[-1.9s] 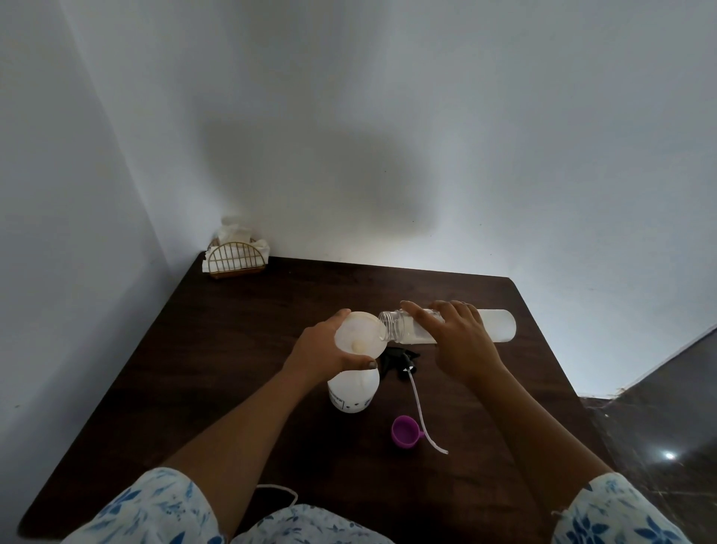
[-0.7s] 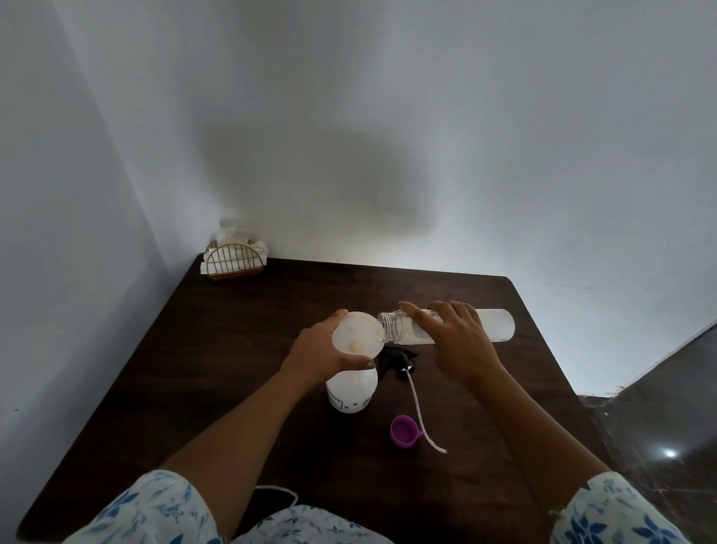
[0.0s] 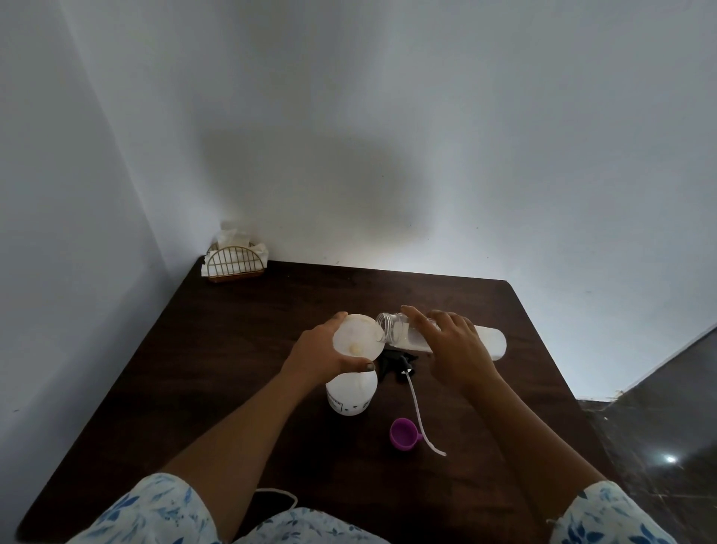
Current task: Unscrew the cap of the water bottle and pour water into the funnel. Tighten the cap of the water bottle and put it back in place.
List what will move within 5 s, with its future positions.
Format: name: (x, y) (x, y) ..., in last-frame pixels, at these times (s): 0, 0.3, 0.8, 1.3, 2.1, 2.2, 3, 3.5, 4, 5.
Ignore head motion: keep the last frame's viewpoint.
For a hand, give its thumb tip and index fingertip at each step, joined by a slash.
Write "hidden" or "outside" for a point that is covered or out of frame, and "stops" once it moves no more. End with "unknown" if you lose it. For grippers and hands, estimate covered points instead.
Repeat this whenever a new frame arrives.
clear water bottle: (441, 337) (426, 344) (422, 354) (429, 359) (430, 362) (431, 362) (436, 351) (429, 362) (425, 362) (422, 369)
purple bottle cap: (404, 434) (404, 434) (404, 434) (404, 434) hidden hidden (489, 284) (462, 288) (453, 294) (445, 302)
white plastic funnel: (358, 338) (361, 339) (367, 326) stops
left hand: (373, 364)/(344, 309) (375, 363)/(345, 308) (400, 350)/(374, 305) (444, 354)/(435, 314) (446, 360)/(433, 318) (448, 360)/(437, 317) (458, 348)/(453, 300) (453, 347)/(453, 301) (451, 349)/(450, 296) (443, 354)/(443, 305)
right hand: (429, 355)/(408, 305) (415, 363)/(412, 307) (402, 368)/(424, 312) (409, 381)/(445, 315) (396, 429)/(391, 418) (394, 428)/(390, 418) (466, 294)/(480, 261) (430, 304)/(464, 280) (415, 312)/(457, 278) (416, 320)/(435, 276)

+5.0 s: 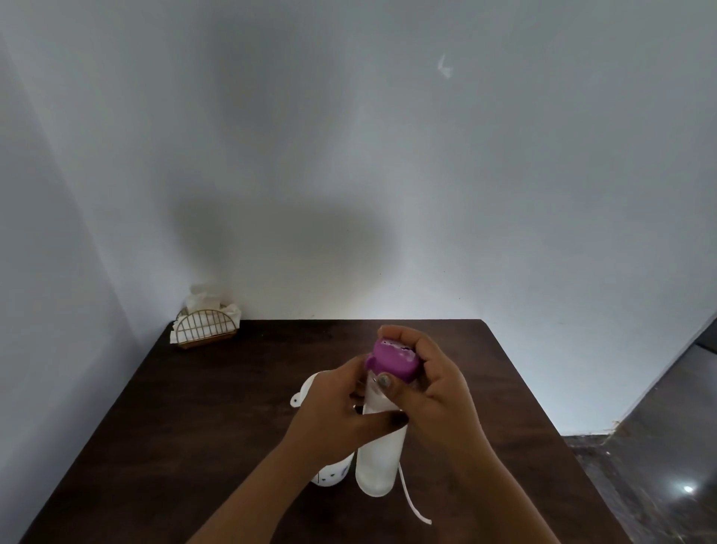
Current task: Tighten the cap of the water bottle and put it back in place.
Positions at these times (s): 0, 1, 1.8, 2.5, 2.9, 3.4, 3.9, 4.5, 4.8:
clear water bottle: (383, 431) (391, 441) (395, 445) (393, 449) (389, 450) (394, 447) (394, 448) (397, 450) (403, 446)
purple bottle cap: (394, 359) (403, 361) (409, 363) (408, 371) (407, 371) (412, 373) (409, 376) (416, 375) (420, 371)
left hand: (404, 412)/(397, 360) (408, 421)/(403, 369) (411, 426)/(408, 377) (410, 427)/(412, 369) (408, 428)/(408, 367) (413, 429)/(411, 367) (411, 430)/(409, 369) (415, 431)/(411, 369) (419, 428)/(414, 366)
right hand: (372, 379)/(384, 333) (385, 387)/(390, 331) (399, 376)/(399, 332) (377, 395)/(399, 351) (366, 391)/(402, 354) (396, 378)/(410, 346) (381, 398)/(418, 336) (379, 391)/(420, 338) (395, 385)/(426, 334)

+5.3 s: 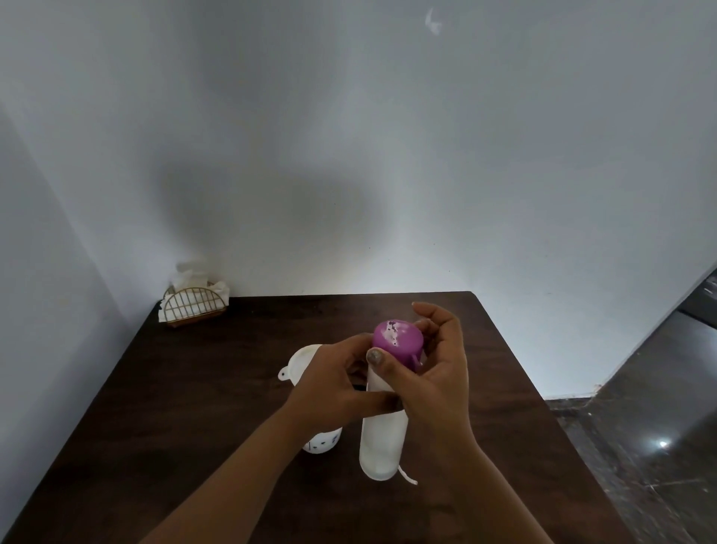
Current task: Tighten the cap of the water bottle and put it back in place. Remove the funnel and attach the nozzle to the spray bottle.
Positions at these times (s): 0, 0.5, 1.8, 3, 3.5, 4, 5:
clear water bottle: (384, 414) (386, 417) (391, 418) (324, 287) (258, 286) stops
purple bottle cap: (398, 341) (396, 345) (404, 340) (326, 246) (252, 254) (247, 254) (252, 247)
left hand: (400, 395)/(398, 338) (404, 399)/(401, 338) (405, 397)/(403, 338) (333, 285)/(323, 241) (266, 279)/(250, 255) (264, 270)/(249, 258) (253, 289)/(235, 270)
right hand: (362, 355)/(408, 308) (371, 361)/(408, 311) (374, 356)/(406, 321) (316, 273)/(317, 221) (257, 272)/(243, 242) (253, 268)/(242, 243) (274, 279)/(276, 232)

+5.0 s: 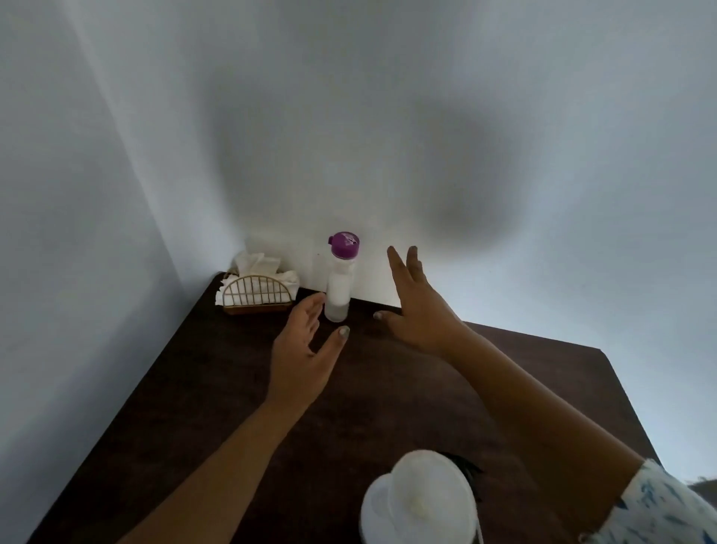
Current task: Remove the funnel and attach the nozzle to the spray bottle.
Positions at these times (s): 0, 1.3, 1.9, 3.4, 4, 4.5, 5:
white plastic funnel: (431, 499) (432, 503) (473, 502) (473, 482) (408, 379) (388, 328) (387, 319)
left hand: (348, 330)/(325, 292) (391, 533)/(381, 503) (423, 536)/(406, 479) (419, 540)/(415, 490) (387, 393)/(370, 342) (385, 350)/(368, 308) (378, 348)/(368, 305)
right hand: (375, 313)/(390, 244) (451, 509)/(454, 484) (497, 513)/(488, 475) (491, 492)/(486, 462) (425, 374)/(422, 355) (406, 335)/(396, 307) (410, 340)/(403, 298)

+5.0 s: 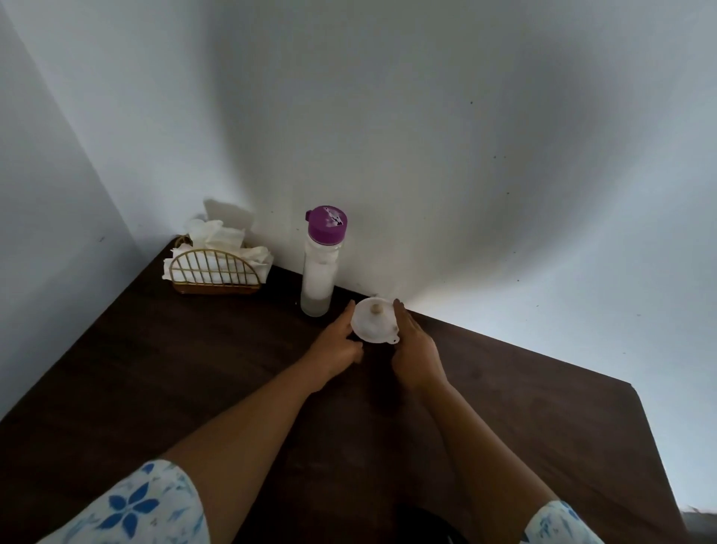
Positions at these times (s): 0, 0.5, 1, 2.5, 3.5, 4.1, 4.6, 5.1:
black spray nozzle with tube: (434, 527) (434, 527) (429, 528) (492, 497) outside outside outside outside
left hand: (359, 358)/(354, 299) (376, 389)/(350, 321) outside/(360, 495) outside outside outside outside outside
right hand: (401, 351)/(398, 297) (405, 397)/(427, 334) outside/(463, 506) outside/(520, 518) outside outside outside outside

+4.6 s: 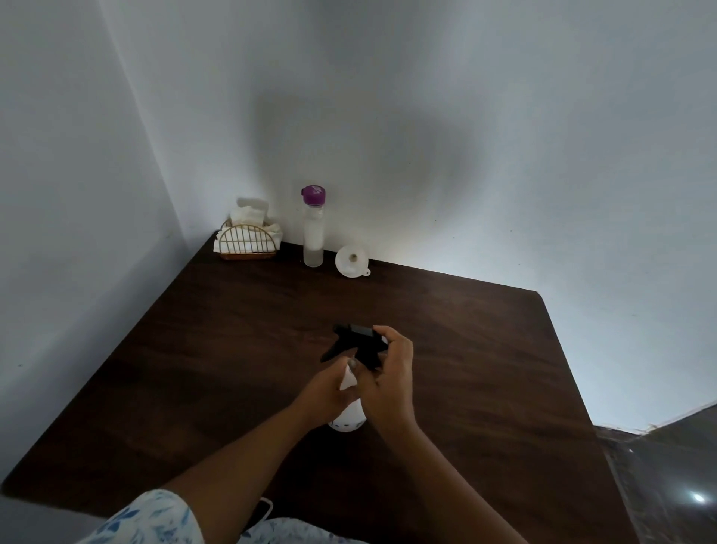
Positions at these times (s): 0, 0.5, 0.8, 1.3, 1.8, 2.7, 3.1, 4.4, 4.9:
black spray nozzle with tube: (358, 342) (346, 356) (342, 359) (338, 351) (341, 347) (363, 364) stops
left hand: (362, 382)/(365, 361) (357, 383)/(362, 374) (357, 383)/(362, 378) (349, 368)/(329, 352) (363, 381)/(346, 345) (371, 395)/(357, 353) (374, 388)/(366, 353) (378, 396)/(367, 341) (377, 390)/(368, 350)
right hand: (351, 360)/(373, 330) (338, 369)/(357, 331) (337, 368)/(346, 359) (331, 362)/(343, 350) (335, 358)/(331, 342) (352, 388)/(359, 371) (350, 390)/(363, 374) (355, 394)/(375, 381) (356, 393)/(360, 370)

